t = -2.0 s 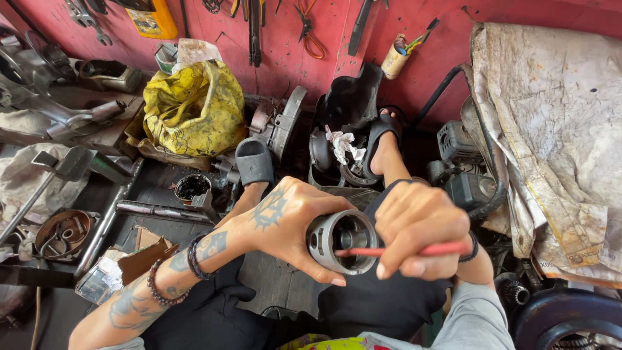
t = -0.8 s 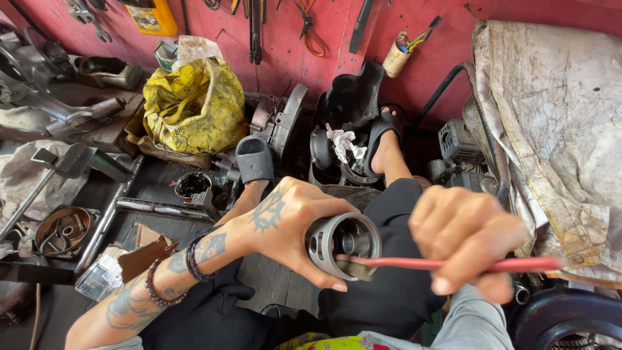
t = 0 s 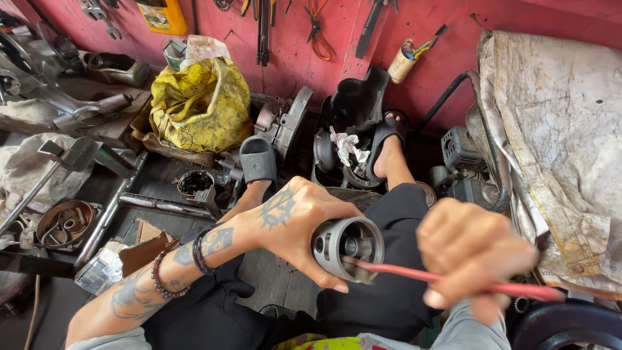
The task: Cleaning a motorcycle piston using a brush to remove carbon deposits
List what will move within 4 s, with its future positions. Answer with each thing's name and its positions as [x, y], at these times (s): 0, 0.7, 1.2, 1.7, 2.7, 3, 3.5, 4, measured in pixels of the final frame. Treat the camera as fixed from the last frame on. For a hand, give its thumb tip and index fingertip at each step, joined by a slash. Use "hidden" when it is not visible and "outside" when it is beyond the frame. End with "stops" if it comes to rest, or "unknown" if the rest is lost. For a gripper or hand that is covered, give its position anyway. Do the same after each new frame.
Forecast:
silver metal piston: [348, 249] [350, 247] [351, 247] [351, 246] [308, 162] [321, 169] [338, 185] [352, 216]
red-handled wire brush: [447, 281] [449, 276] [453, 273] [420, 247] [457, 138] [423, 245] [452, 220] [411, 230]
left hand: [342, 284]/[359, 230] [344, 279]/[362, 228] [346, 280]/[361, 226] [346, 281]/[358, 221] [335, 195]/[314, 140] [343, 198]/[322, 134] [351, 217]/[347, 155] [357, 252]/[362, 195]
right hand: [488, 318]/[431, 300] [490, 308]/[433, 292] [505, 309]/[444, 295] [449, 270]/[410, 269] [580, 184]/[505, 144] [463, 305]/[419, 252] [492, 253]/[445, 222] [410, 244]/[387, 241]

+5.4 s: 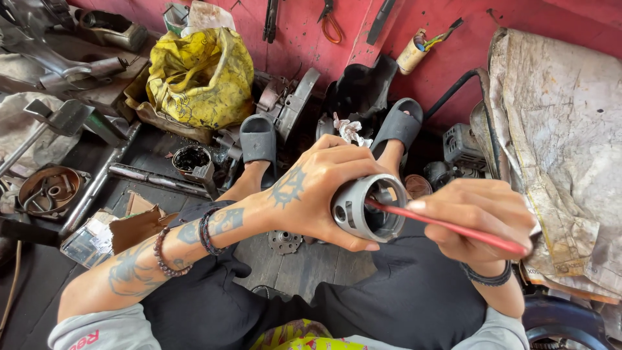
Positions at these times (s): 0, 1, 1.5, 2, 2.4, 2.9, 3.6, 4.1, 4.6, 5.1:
silver metal piston: [369, 207] [363, 216] [350, 198] [360, 179] [373, 189] [383, 195] [334, 268] [307, 339] outside [315, 297]
red-handled wire brush: [442, 225] [559, 153] [497, 163] [414, 176] [465, 173] [445, 194] [456, 281] [409, 349] outside [372, 313]
left hand: [371, 242]/[382, 186] [362, 251]/[371, 197] [357, 241]/[362, 179] [372, 223]/[379, 168] [376, 236]/[387, 182] [384, 229]/[401, 175] [343, 259]/[351, 225] [322, 344]/[318, 300] outside [337, 328]/[328, 266]
right hand: [429, 225]/[427, 207] outside/[613, 174] unknown

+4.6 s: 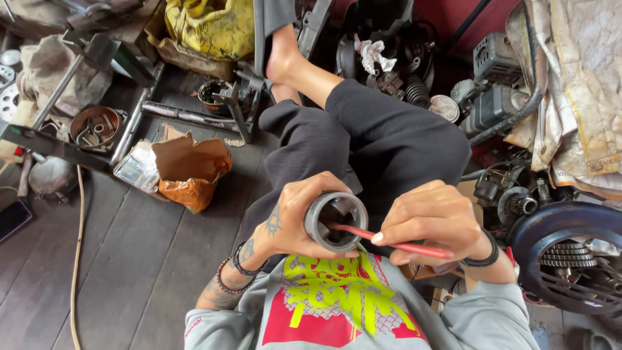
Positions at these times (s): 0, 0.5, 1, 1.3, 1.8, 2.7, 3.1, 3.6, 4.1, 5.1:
silver metal piston: [336, 222] [345, 158] [334, 113] [328, 106] [327, 91] [316, 105] [315, 102] [315, 109] [314, 101] [312, 101]
red-handled wire brush: [389, 242] [395, 167] [369, 98] [352, 79] [403, 46] [330, 3] [324, 10] stops
left hand: [357, 248]/[346, 197] [364, 180]/[355, 135] [347, 133]/[340, 93] [339, 122]/[334, 96] [335, 104]/[332, 81] [319, 103]/[317, 102] [319, 101]/[316, 100] [318, 109]/[317, 105] [319, 99]/[317, 98] [315, 100]/[316, 98]
right hand: [388, 257]/[383, 243] [400, 178]/[388, 170] [372, 97]/[364, 103] [357, 72]/[348, 91] [432, 18]/[425, 19] outside/[335, 3] [332, 3]/[329, 7] [329, 4]/[327, 6] outside/[326, 3] outside/[330, 3]

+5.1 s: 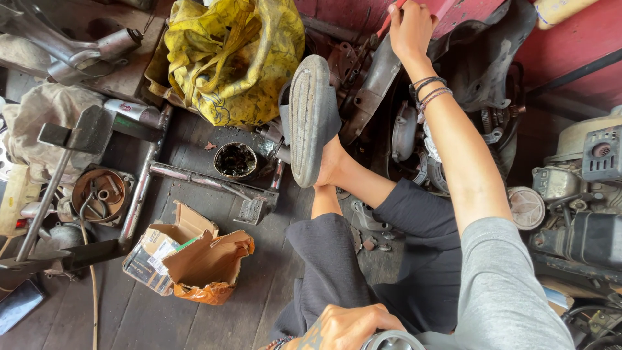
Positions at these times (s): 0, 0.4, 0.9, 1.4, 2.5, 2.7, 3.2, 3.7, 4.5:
silver metal piston: [392, 342] [393, 343] [393, 342] [393, 342] [406, 344] [411, 340] [388, 321] [379, 349] [360, 335]
red-handled wire brush: [381, 31] [379, 28] [380, 28] [375, 27] [438, 82] [483, 169] [433, 295] [422, 299] [409, 308]
left hand: [397, 345]/[397, 333] [402, 346]/[397, 335] [395, 341]/[397, 335] [394, 343]/[397, 333] outside/[411, 313] outside/[417, 306] outside/[398, 280] outside/[384, 291] [345, 346]/[370, 286]
right hand: [393, 8]/[395, 14] [388, 9]/[387, 14] [391, 10]/[390, 14] [389, 8]/[385, 12] [478, 91]/[460, 75] [540, 235]/[480, 192] outside/[453, 326] [431, 317]/[421, 307] [423, 310]/[417, 299]

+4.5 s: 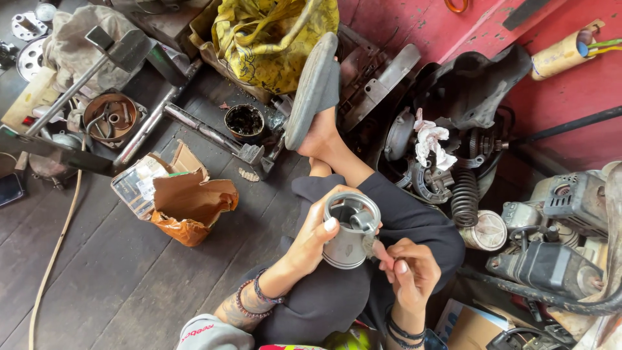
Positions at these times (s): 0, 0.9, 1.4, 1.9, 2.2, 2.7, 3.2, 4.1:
red-handled wire brush: [387, 259] [390, 258] [384, 255] [392, 230] [398, 235] [397, 234] [386, 251] [396, 219]
left hand: [337, 223]/[365, 202] [333, 216]/[363, 201] [338, 219]/[365, 201] [328, 214]/[358, 195] [333, 214]/[363, 198] [335, 215]/[363, 198] [344, 226]/[365, 197] [333, 214]/[353, 185]
right hand: [399, 262]/[396, 252] [392, 260]/[390, 255] [385, 255]/[379, 251] [392, 243]/[392, 236] [402, 237]/[395, 229] [396, 242]/[393, 234] [391, 249]/[389, 240] [390, 227]/[386, 222]

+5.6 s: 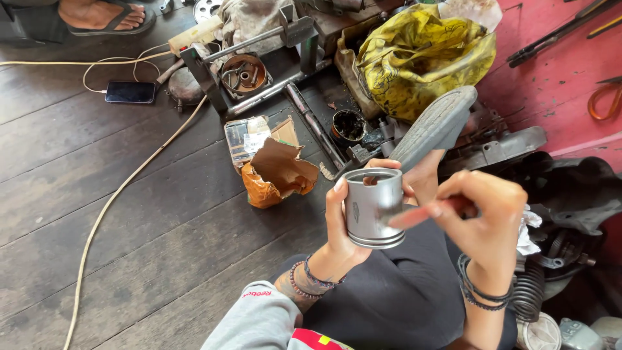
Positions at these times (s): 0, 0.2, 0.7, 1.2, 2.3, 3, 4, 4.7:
silver metal piston: [374, 208] [380, 210] [354, 197] [352, 186] [337, 198] [348, 188] [344, 193] [348, 196]
red-handled wire brush: [428, 212] [417, 241] [420, 213] [401, 230] [386, 234] [405, 221] [425, 164] [404, 218]
left hand: [341, 181]/[394, 163] [349, 187]/[403, 168] [315, 177]/[374, 153] [316, 167]/[362, 146] [297, 175]/[361, 163] [298, 197]/[345, 147] [305, 218]/[321, 148] [332, 219]/[340, 161]
right hand: [424, 212]/[440, 205] [415, 236]/[432, 222] [413, 210]/[434, 207] [403, 228]/[419, 211] [401, 241]/[401, 225] [409, 237]/[409, 218] [432, 180]/[447, 154] [412, 221]/[408, 211]

